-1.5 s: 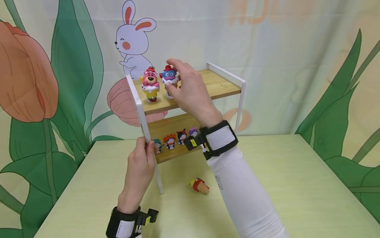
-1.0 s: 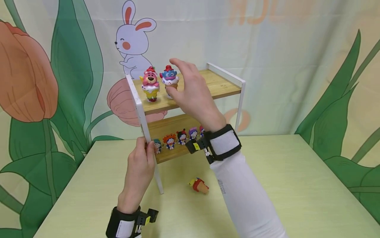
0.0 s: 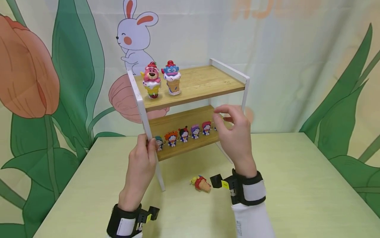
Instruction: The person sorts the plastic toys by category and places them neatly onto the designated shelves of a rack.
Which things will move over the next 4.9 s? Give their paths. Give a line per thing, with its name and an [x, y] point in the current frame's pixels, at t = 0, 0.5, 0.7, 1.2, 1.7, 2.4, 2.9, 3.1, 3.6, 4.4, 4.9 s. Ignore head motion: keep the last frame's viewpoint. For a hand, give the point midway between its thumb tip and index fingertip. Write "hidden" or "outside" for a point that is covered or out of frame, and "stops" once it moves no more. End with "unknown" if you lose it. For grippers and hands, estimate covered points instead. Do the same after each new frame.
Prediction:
yellow and red alien ice cream toy: [201, 184] [201, 184] [201, 184] [201, 184] [201, 184] [199, 185] [200, 180] [201, 175] [207, 168] [211, 164] [213, 158]
right hand: [207, 114] [203, 140] [198, 147] [195, 160] [194, 170] [191, 180] [195, 174] [194, 171] [198, 164] [201, 160] [202, 154]

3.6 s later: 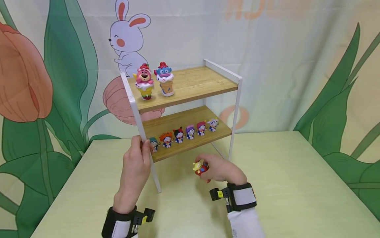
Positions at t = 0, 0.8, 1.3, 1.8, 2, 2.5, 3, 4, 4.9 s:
yellow and red alien ice cream toy: [202, 168] [205, 164] [207, 158] [207, 153] [208, 153] [207, 152] [205, 151] [199, 113] [191, 72]
right hand: [193, 164] [197, 160] [197, 155] [197, 150] [198, 148] [197, 148] [194, 146] [189, 112] [182, 74]

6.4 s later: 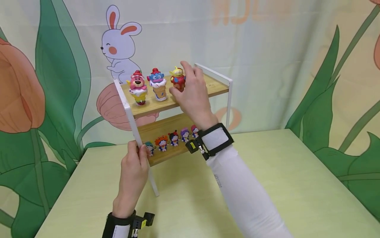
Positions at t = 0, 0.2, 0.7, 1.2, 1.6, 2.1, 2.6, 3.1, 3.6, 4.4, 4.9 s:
blue Stitch ice cream toy: [230, 196] [230, 196] [230, 196] [230, 196] [230, 196] [230, 196] [230, 196] [230, 196] [228, 196] [224, 190] [221, 173]
right hand: [173, 81] [173, 80] [186, 85] [207, 107] [223, 128] [222, 148] [216, 169] [218, 175] [214, 180] [214, 181] [211, 166]

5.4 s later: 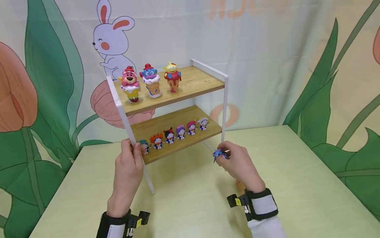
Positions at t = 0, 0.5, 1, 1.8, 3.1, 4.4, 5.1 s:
blue Stitch ice cream toy: [220, 156] [222, 149] [224, 142] [222, 124] [193, 70] [190, 73] [190, 73]
right hand: [209, 151] [212, 143] [213, 137] [211, 119] [186, 67] [183, 70] [183, 70]

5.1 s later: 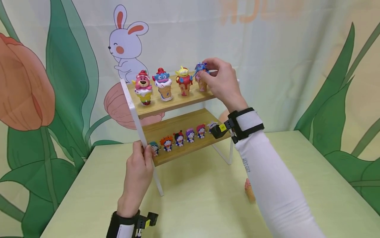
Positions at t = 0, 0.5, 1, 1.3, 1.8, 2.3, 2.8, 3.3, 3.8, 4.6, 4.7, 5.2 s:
pink ice cream cone toy: [249, 190] [249, 190] [249, 190] [249, 190] [249, 190] [249, 190] [249, 190] [249, 190] [249, 190] [250, 188] [250, 187] [251, 180]
right hand: [195, 74] [195, 73] [198, 70] [203, 72] [217, 82] [231, 100] [240, 129] [245, 144] [239, 163] [235, 176] [235, 176] [235, 172]

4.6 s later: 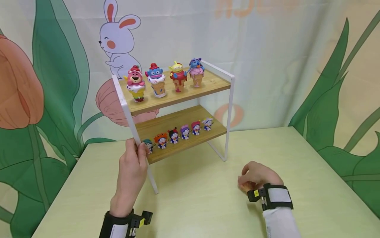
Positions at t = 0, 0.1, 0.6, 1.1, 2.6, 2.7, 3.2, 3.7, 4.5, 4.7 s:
pink ice cream cone toy: [245, 184] [245, 184] [246, 176] [248, 163] [255, 141] [255, 133] [243, 87] [223, 69] [214, 69] [212, 70]
right hand: [230, 173] [230, 173] [231, 169] [232, 155] [240, 129] [240, 122] [231, 81] [213, 65] [203, 66] [202, 67]

